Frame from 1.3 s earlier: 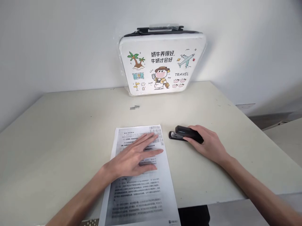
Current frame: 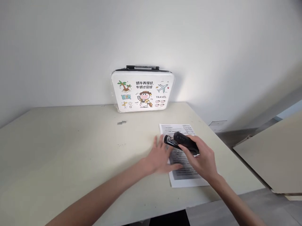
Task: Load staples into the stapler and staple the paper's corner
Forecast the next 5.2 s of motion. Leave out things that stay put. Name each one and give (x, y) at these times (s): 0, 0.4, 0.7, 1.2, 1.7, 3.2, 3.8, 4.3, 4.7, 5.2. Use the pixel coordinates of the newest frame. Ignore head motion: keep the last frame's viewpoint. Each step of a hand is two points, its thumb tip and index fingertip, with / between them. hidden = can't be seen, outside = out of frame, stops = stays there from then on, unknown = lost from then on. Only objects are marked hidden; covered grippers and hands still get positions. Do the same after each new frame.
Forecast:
black stapler with orange button: (182, 143) (179, 139) (154, 136) (142, 139) (144, 140) (144, 139) (138, 142) (142, 137) (143, 137) (144, 135)
printed paper sheets: (183, 154) (203, 153) stops
left hand: (184, 168)/(178, 142) (176, 157)/(178, 141) (126, 137)/(129, 136) (123, 136)/(126, 138) (113, 130)/(119, 132) (112, 131)/(120, 133) (120, 137)/(130, 137) (119, 137)/(123, 135) (130, 149)/(134, 136) (122, 139)/(124, 142)
right hand: (182, 145)/(184, 139) (179, 141)/(182, 135) (155, 138)/(156, 134) (149, 135)/(146, 135) (155, 131)/(151, 132) (146, 141)/(147, 138) (145, 146)/(135, 146) (151, 140)/(140, 137) (150, 140)/(141, 136) (144, 138)/(147, 134)

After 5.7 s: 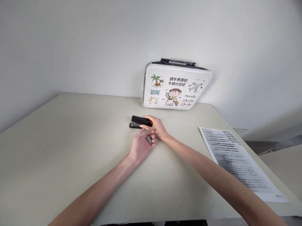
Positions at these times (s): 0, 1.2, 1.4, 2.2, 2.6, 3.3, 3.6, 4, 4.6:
printed paper sheets: (236, 162) (236, 162) (236, 162) (236, 162) (236, 162) (236, 159) (231, 168) (174, 175) (142, 179)
small silver staple strip: (149, 139) (175, 131) (179, 128) (201, 122) (204, 122) (208, 124) stops
left hand: (145, 129)/(153, 132) (153, 129)/(159, 130) (151, 128)/(153, 127) (160, 136)/(160, 137) (160, 136)/(160, 137) (162, 136)/(162, 138) (166, 142)/(166, 144) (170, 157)/(172, 147) (139, 170)/(145, 152)
right hand: (142, 126)/(142, 121) (179, 134)/(177, 132) (183, 129)/(182, 128) (204, 122)/(203, 123) (207, 123)/(206, 123) (227, 145)/(224, 135) (231, 168)/(227, 151) (183, 169)/(181, 150) (146, 126)/(145, 119)

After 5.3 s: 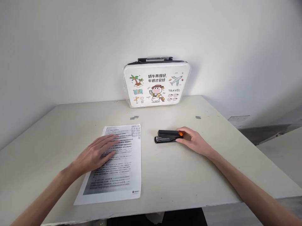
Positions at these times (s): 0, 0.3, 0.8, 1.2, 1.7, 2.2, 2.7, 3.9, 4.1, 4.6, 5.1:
black stapler with orange button: (168, 136) (169, 135) (169, 134) (169, 135) (169, 135) (169, 135) (169, 135) (168, 138) (165, 142) stops
printed paper sheets: (115, 161) (117, 159) (117, 159) (117, 159) (117, 159) (117, 159) (117, 159) (117, 159) (117, 159) (117, 159) (121, 173)
small silver staple strip: (132, 118) (132, 118) (132, 118) (132, 118) (132, 118) (139, 122) (149, 133) (153, 143) hidden hidden hidden
left hand: (116, 153)/(121, 142) (141, 144)/(144, 139) (161, 139)/(158, 137) (155, 139)/(152, 137) (134, 120)/(133, 118) (138, 122)/(138, 123) (148, 135)/(151, 133) (151, 145)/(153, 144) (156, 149)/(156, 145) (151, 146)/(150, 137) (128, 219)/(136, 180)
right hand: (177, 138)/(176, 134) (181, 130)/(176, 133) (181, 128)/(176, 132) (175, 138)/(174, 134) (175, 138)/(174, 135) (175, 138)/(175, 134) (174, 138)/(175, 135) (174, 139)/(172, 137) (172, 143)/(169, 140) stops

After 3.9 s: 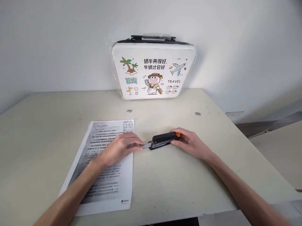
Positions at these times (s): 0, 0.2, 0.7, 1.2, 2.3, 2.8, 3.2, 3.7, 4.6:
black stapler with orange button: (165, 140) (161, 145) (159, 144) (160, 145) (161, 147) (156, 149) stops
printed paper sheets: (102, 163) (102, 163) (102, 163) (107, 180) (119, 186) (122, 182) (126, 180) (127, 181) (129, 181)
left hand: (144, 148)/(146, 147) (150, 153)/(150, 148) (144, 150)/(143, 138) outside/(124, 193) (125, 206)/(136, 178) (139, 185)/(149, 160) (141, 181)/(149, 156) stops
right hand: (172, 141)/(169, 137) (169, 146)/(166, 141) (167, 144)/(165, 141) (167, 147)/(167, 143) (164, 136)/(163, 138) (142, 130)/(145, 137) (142, 132)/(144, 139) (141, 132)/(142, 137) (141, 132)/(143, 133)

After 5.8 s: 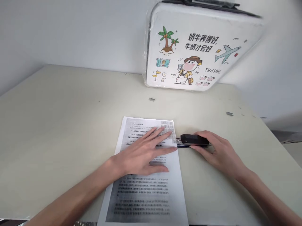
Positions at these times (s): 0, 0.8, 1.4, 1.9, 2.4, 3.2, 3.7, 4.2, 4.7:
black stapler with orange button: (193, 141) (218, 139) (278, 155) (233, 129) (183, 128) (179, 127) (181, 128) (182, 135) (191, 129)
printed paper sheets: (146, 168) (149, 172) (213, 166) (263, 162) stops
small silver staple strip: hidden hidden hidden hidden hidden hidden (155, 124) (150, 124) (145, 123)
left hand: (167, 172)/(176, 150) (128, 193)/(140, 163) unknown
right hand: (193, 146)/(193, 138) (217, 142)/(216, 136) (269, 159)/(265, 149) (229, 133)/(225, 127) (188, 126)/(182, 123) (198, 120)/(187, 120) (184, 132)/(184, 126) (190, 139)/(183, 143) (201, 137)/(193, 138)

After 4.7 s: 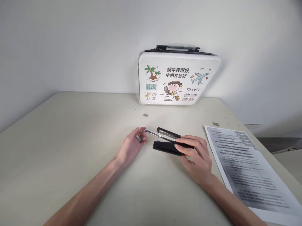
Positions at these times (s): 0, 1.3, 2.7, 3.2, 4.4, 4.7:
black stapler with orange button: (172, 142) (152, 128) (139, 116) stops
printed paper sheets: (248, 172) (248, 172) (248, 172) (248, 172) (166, 193) (140, 196)
small silver staple strip: (139, 138) hidden (188, 126) (208, 118) (214, 126) (214, 126)
left hand: (141, 128)/(145, 130) (124, 125)/(118, 139) (147, 130)/(161, 138) (148, 131)/(158, 141) (169, 190)/(167, 164) (138, 188)/(143, 160)
right hand: (184, 148)/(174, 149) (150, 134)/(156, 129) (187, 130)/(187, 126) (207, 127)/(206, 120) (192, 208)/(193, 178) (219, 203)/(211, 174)

